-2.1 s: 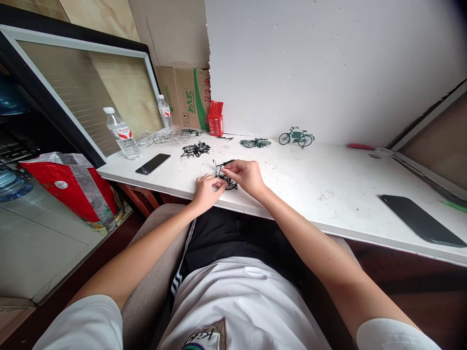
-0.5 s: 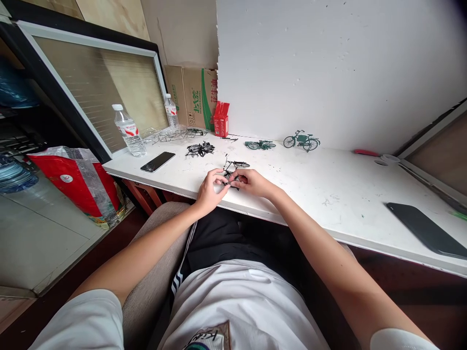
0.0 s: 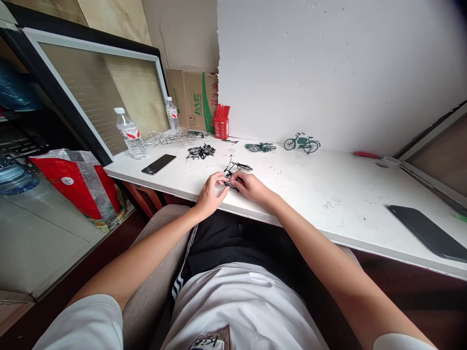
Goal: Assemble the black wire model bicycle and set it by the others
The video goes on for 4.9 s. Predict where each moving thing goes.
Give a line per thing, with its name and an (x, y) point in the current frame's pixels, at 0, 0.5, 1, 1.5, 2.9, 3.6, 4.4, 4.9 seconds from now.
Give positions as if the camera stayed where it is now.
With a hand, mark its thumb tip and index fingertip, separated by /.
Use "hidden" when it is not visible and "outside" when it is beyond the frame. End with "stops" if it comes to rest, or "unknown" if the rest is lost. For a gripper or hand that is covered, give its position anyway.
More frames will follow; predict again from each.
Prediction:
left hand: (228, 189)/(225, 175) (227, 189)/(222, 172) (223, 193)/(223, 174) (227, 181)/(224, 173) (214, 167)/(212, 167) (212, 167)/(210, 166) (220, 171)/(218, 171) (221, 175)/(219, 171)

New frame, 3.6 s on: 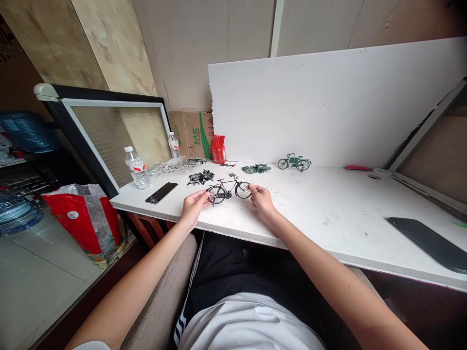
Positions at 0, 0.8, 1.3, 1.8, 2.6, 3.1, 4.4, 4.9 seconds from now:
left hand: (210, 192)/(208, 191) (218, 196)/(217, 195) (219, 200)/(218, 196) (222, 199)/(218, 194) (226, 204)/(224, 194) (226, 202)/(222, 195) (219, 195)/(218, 192) (221, 202)/(224, 201)

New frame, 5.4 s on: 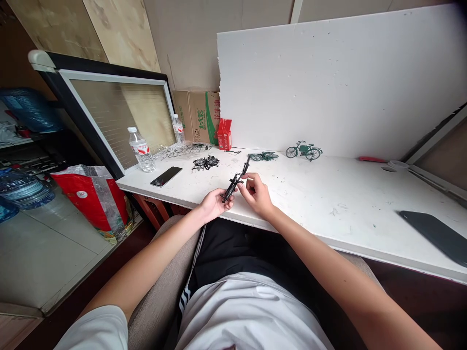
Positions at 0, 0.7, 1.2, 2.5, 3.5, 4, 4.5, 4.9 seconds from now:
black wire model bicycle: (236, 179) (234, 173) (231, 176) (228, 173) (235, 185) (234, 186) (234, 183) (233, 181)
left hand: (227, 191)/(233, 191) (230, 183)/(225, 175) (234, 188)/(227, 178) (230, 183)/(225, 178) (238, 186)/(235, 185) stops
right hand: (240, 185)/(240, 180) (242, 180)/(238, 177) (240, 182)/(237, 177) (257, 171)/(255, 153) (251, 170)/(249, 167) (251, 170)/(251, 167) (251, 171)/(250, 169) (247, 175)/(245, 173)

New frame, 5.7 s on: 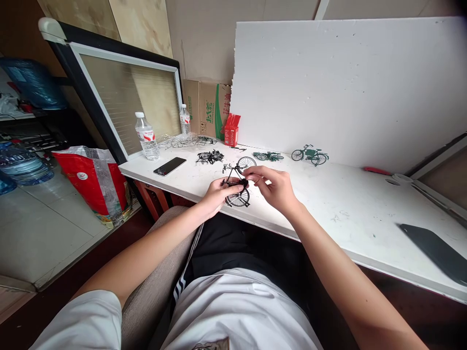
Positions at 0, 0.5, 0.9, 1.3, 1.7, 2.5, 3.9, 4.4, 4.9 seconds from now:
black wire model bicycle: (239, 181) (238, 181) (237, 182) (237, 183) (237, 184) (235, 172) (239, 176) stops
left hand: (245, 187)/(241, 181) (243, 182)/(242, 183) (245, 185)/(241, 185) (244, 186)/(241, 185) (244, 186)/(241, 186) (234, 171)/(236, 174) (243, 188)/(239, 178) stops
right hand: (252, 176)/(244, 175) (248, 177)/(239, 172) (246, 179)/(240, 177) (245, 179)/(244, 178) (245, 179)/(246, 181) (262, 164)/(254, 169) (248, 183)/(246, 181) stops

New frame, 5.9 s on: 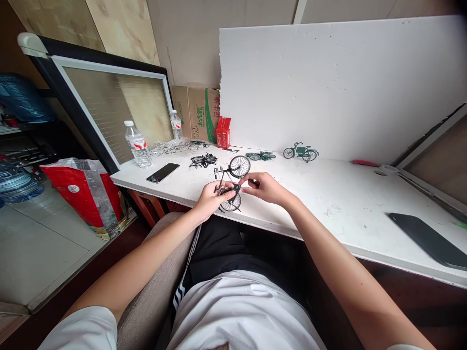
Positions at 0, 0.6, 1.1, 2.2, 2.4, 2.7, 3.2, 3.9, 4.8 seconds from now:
black wire model bicycle: (232, 182) (232, 182) (232, 182) (225, 188) (225, 192) (224, 196) (224, 199) (223, 189) (228, 184)
left hand: (237, 192)/(231, 187) (238, 192)/(232, 188) (237, 192)/(232, 187) (223, 183)/(226, 184) (223, 180)/(228, 185) (228, 183)/(232, 187) (233, 186)/(230, 197) (223, 176)/(224, 181) (224, 174)/(223, 177)
right hand: (240, 190)/(240, 186) (240, 190)/(240, 187) (240, 190)/(240, 187) (241, 189)/(235, 187) (236, 191)/(225, 190) (232, 198)/(222, 196) (231, 201)/(224, 204) (231, 200)/(234, 199) (231, 196)/(229, 200)

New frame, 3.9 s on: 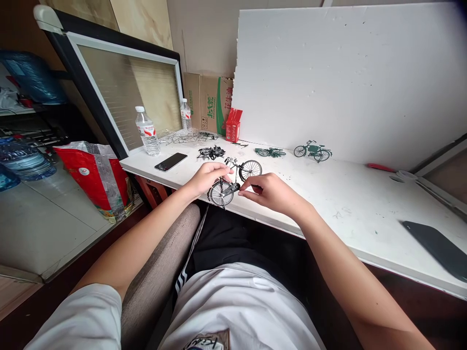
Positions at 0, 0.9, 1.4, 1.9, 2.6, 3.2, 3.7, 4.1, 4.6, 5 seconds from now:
black wire model bicycle: (233, 182) (238, 177) (246, 179) (235, 168) (237, 167) (242, 171) (247, 178) (246, 182) (246, 180) (246, 174)
left hand: (234, 168)/(234, 174) (235, 167)/(233, 170) (241, 168)/(238, 175) (232, 160)/(230, 161) (230, 162)/(229, 162) (239, 170)/(237, 170) (235, 166)/(232, 167) (236, 179)/(233, 170) (237, 176)/(229, 170) (244, 186)/(244, 171)
right hand: (240, 194)/(242, 193) (241, 190)/(238, 194) (243, 180)/(243, 180) (238, 186)/(237, 184) (255, 171)/(247, 169) (234, 189)/(239, 179) (247, 174)/(247, 181) (249, 179)/(251, 187) (254, 178)/(258, 184) (259, 167)/(259, 175)

